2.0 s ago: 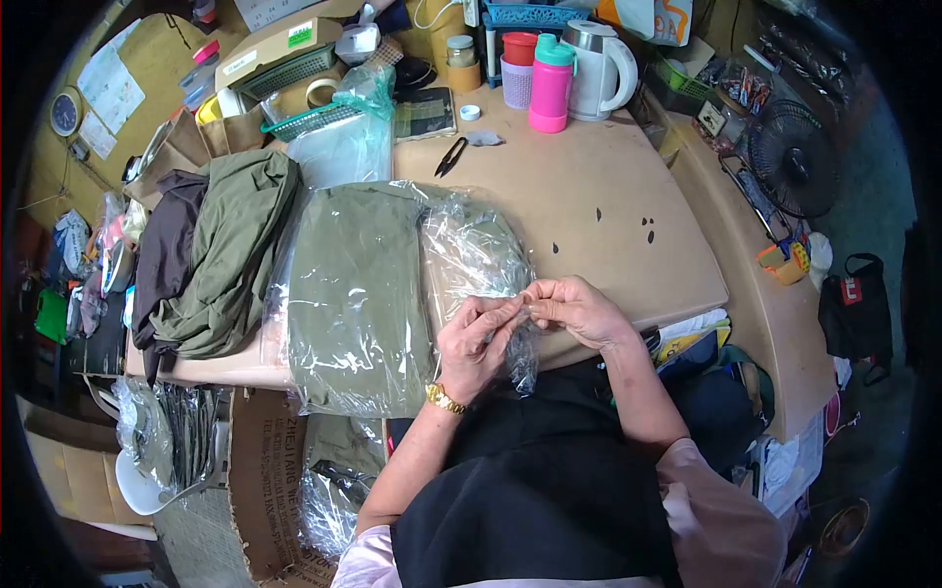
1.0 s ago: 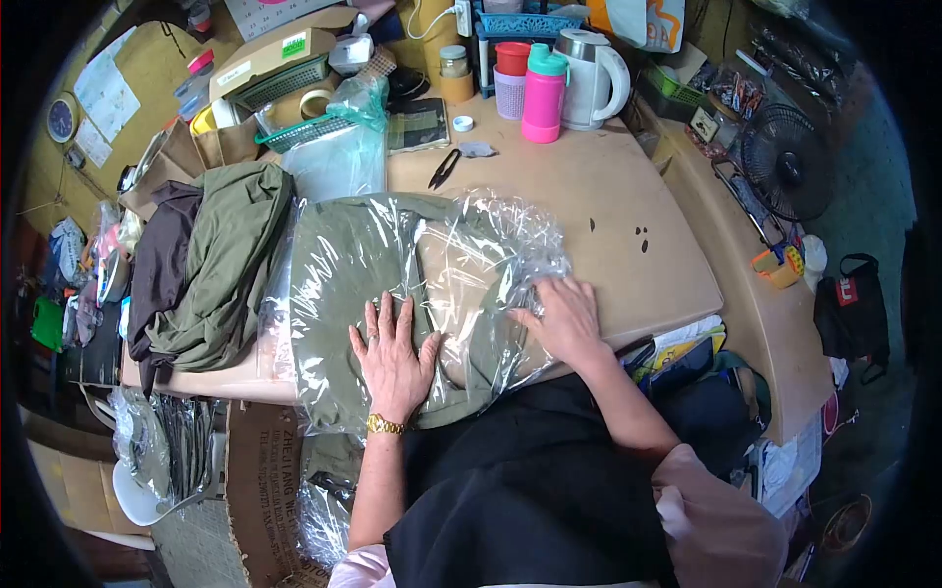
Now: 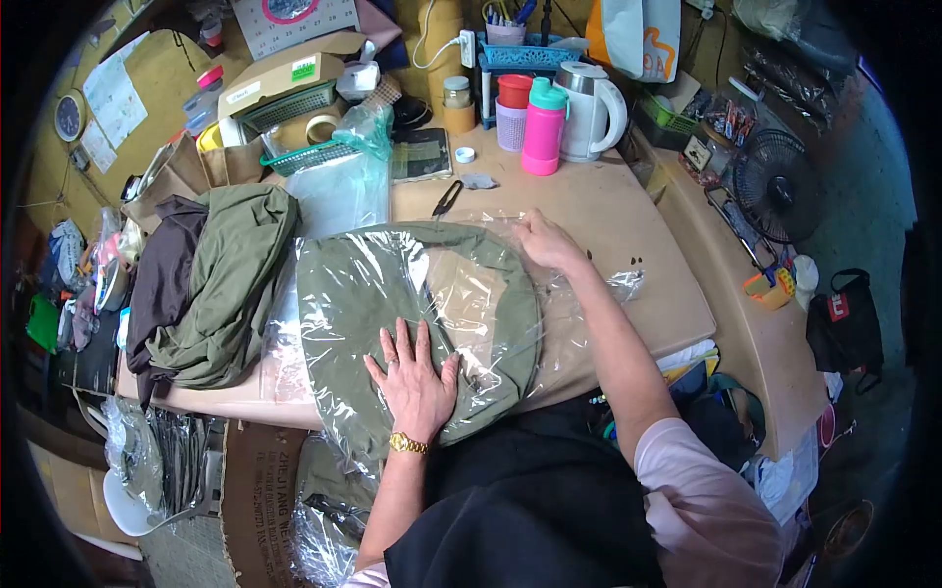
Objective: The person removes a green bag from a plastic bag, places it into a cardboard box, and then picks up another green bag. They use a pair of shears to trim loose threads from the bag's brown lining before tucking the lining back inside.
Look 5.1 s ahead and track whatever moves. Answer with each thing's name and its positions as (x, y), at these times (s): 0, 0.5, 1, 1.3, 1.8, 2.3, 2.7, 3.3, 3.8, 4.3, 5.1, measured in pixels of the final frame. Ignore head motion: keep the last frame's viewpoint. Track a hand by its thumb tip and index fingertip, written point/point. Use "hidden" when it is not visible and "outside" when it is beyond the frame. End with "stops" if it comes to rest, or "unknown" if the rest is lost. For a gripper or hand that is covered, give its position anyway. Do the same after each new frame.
green bag in clear plastic sleeve: (409, 323) (411, 321) (395, 332) (346, 296) (440, 333) (425, 363) (406, 363) (418, 358) (251, 315) (464, 294) (468, 303)
left hand: (453, 353)/(419, 322) (456, 355)/(421, 323) (432, 362)/(404, 324) (324, 438)/(335, 423) (383, 423)/(390, 409) (352, 440)/(356, 439) (380, 437)/(378, 422) (347, 430)/(349, 426) (231, 499)/(184, 477) (490, 405)/(469, 359) (298, 371)/(296, 371)
right hand: (507, 231)/(518, 237) (553, 201)/(562, 188) (530, 185)/(523, 139) outside (664, 202)/(667, 173) (349, 305)/(337, 271) (361, 248)/(351, 207) (386, 245)/(363, 208) outside (507, 321)/(511, 275) (478, 420)/(453, 377)

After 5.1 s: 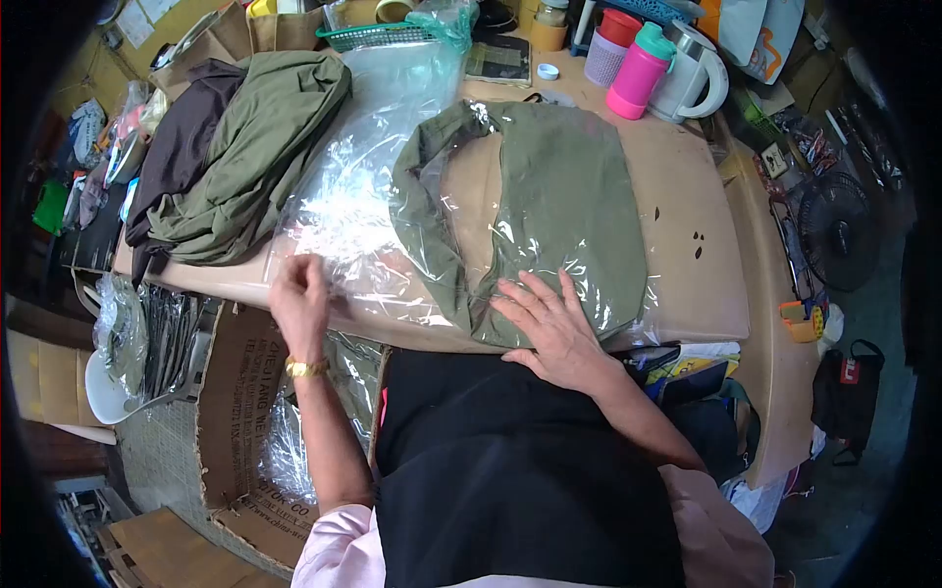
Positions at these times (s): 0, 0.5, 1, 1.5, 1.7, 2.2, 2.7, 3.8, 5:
green bag in clear plastic sleeve: (533, 220) (529, 235) (534, 233) (532, 229) (534, 230) (533, 233) (529, 226) (414, 267) (334, 415)
left hand: (314, 257)/(311, 257) (299, 285)/(293, 281) (336, 296)/(319, 278) (487, 332)/(487, 292) (486, 332)/(486, 292) (487, 335)/(482, 294) (501, 332)/(498, 298) (289, 322)/(312, 319) (338, 470)/(325, 463)
right hand: (508, 354)/(497, 298) (595, 294)/(596, 276) (571, 332)/(573, 316) (655, 344)/(660, 329) (568, 325)/(577, 321) (640, 306)/(647, 303) (580, 292)/(587, 265) (270, 298)/(246, 259) (339, 396)/(327, 393)

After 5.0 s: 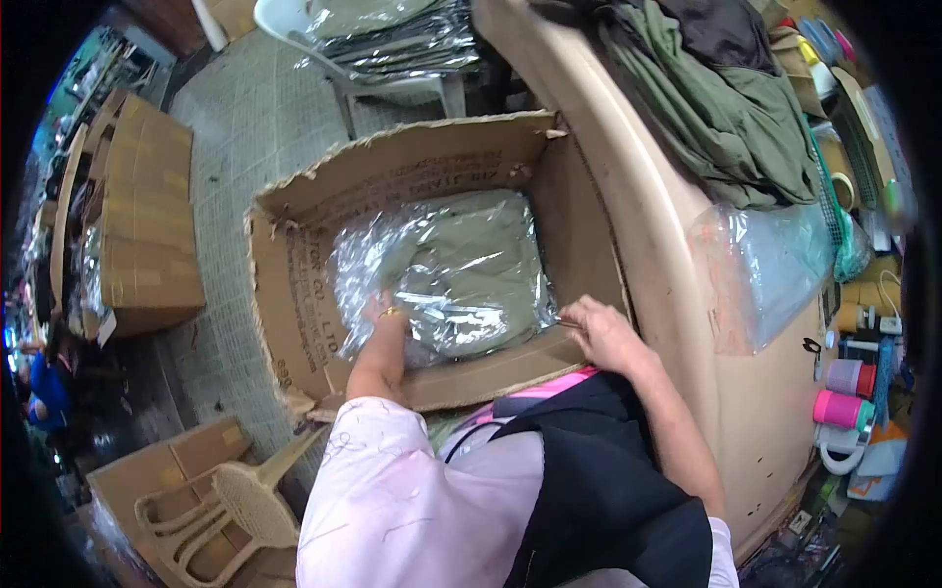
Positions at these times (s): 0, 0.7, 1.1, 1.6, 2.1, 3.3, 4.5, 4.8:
green bag in clear plastic sleeve: (456, 276) (542, 315) stops
green bag with brown lining: (714, 88) (711, 73) (750, 86) (718, 389) (708, 397) (709, 375) (723, 384) (730, 390)
black thread shears: (812, 353) (812, 353) (804, 351) (824, 452) (768, 439) (793, 393) (751, 443) (752, 450)
left hand: (408, 319)/(401, 297) (794, 174)/(801, 137) (872, 134)/(854, 125) (740, 459)/(767, 424) (750, 339)/(747, 322) (750, 475)/(779, 457) (766, 460)/(780, 461) (731, 465)/(751, 455)
right hand: (574, 330)/(567, 314) (823, 271)/(824, 254) (808, 367)/(813, 352) (840, 445)/(835, 441) (776, 446)/(780, 435) (805, 398)/(797, 401) (761, 443)/(762, 444) (760, 452)/(765, 447)

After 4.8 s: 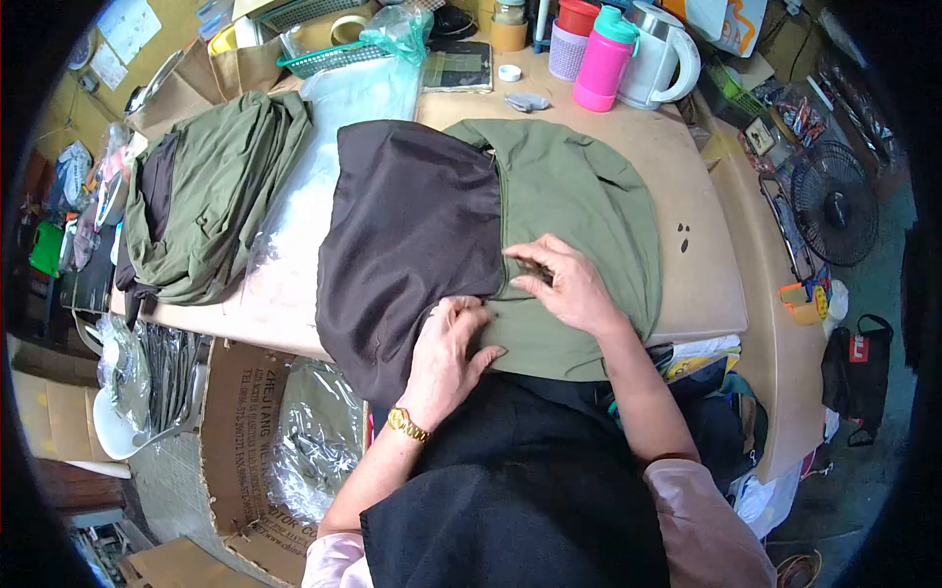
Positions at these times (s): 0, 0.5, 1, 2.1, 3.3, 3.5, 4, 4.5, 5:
green bag with brown lining: (493, 250) (488, 257) (507, 250) (483, 252) (490, 260) (518, 255) (531, 218) (472, 222) (417, 236)
black thread shears: (533, 269) (528, 271) (534, 266) (512, 323) (517, 316) (511, 316) (540, 199) (407, 292) (377, 342)
left hand: (495, 338)/(490, 308) (502, 304)/(493, 284) (493, 298)/(502, 284) (495, 329)/(493, 300) (475, 307)/(490, 313) (483, 310)/(495, 313) (415, 355)/(369, 328) (328, 375)/(332, 373) (349, 371)/(359, 366)
right hand: (521, 273)/(521, 259) (518, 272)/(527, 265) (516, 270)/(529, 266) (514, 311)/(511, 305) (522, 321)/(523, 301) (526, 326)/(528, 313) (532, 208)/(543, 196) (402, 296)/(400, 273) (382, 337)/(359, 325)

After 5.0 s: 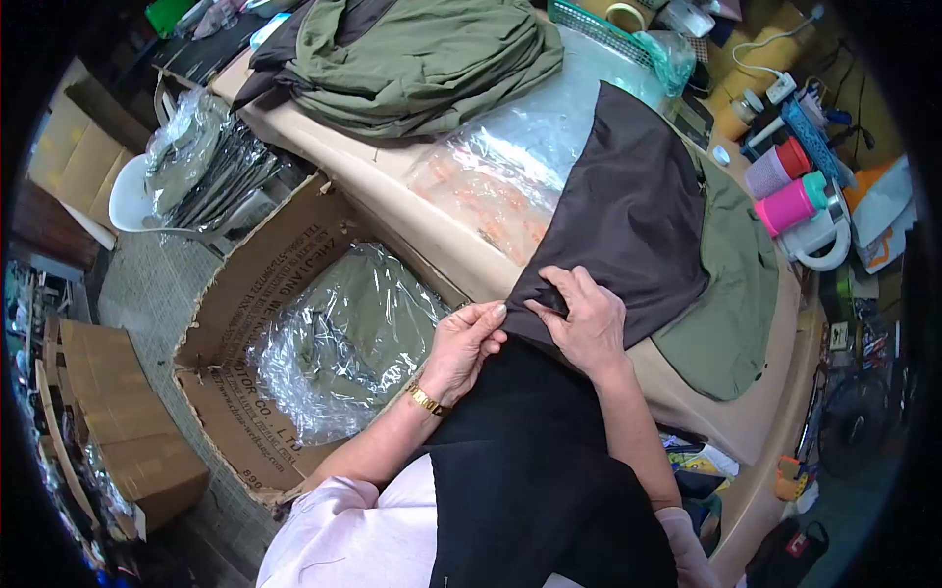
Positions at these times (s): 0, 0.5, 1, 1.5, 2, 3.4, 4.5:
green bag with brown lining: (655, 243) (647, 237) (647, 241) (648, 243) (654, 244) (677, 251) (673, 245)
black thread shears: (556, 298) (560, 294) (573, 295) (593, 304) (586, 309) (558, 336) (596, 261)
left hand: (498, 305)/(505, 305) (505, 315)/(505, 301) (433, 287)/(441, 295) (512, 309)/(507, 321) (443, 278)/(439, 284) (509, 315)/(514, 331) (468, 320)/(462, 313)
right hand: (559, 296)/(554, 274) (560, 286)/(565, 282) (561, 287)/(571, 287) (566, 298)/(581, 292) (567, 299)/(579, 295) (560, 343)/(575, 334) (578, 260)/(604, 237)

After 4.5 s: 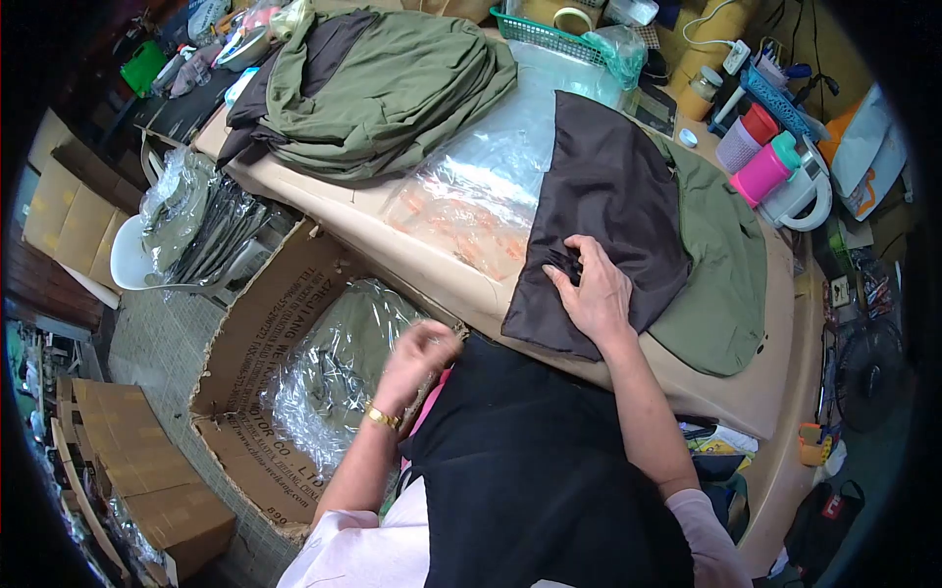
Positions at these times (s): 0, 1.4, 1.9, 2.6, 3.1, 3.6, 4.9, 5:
black thread shears: (568, 265) (510, 326) (516, 320) (568, 259) (536, 332) (524, 339) (630, 281) (667, 265)
left hand: (456, 339)/(451, 333) (477, 317)/(494, 325) (474, 314)/(493, 320) (492, 329)/(498, 325) (471, 322)/(491, 324) (480, 324)/(491, 332) (400, 312)/(412, 329) (353, 302)/(366, 328)
right hand: (551, 266)/(573, 240) (518, 335)/(526, 325) (521, 327)/(533, 318) (566, 262)/(575, 241) (529, 342)/(541, 317) (527, 346)/(532, 326) (602, 273)/(621, 255) (644, 248)/(655, 242)

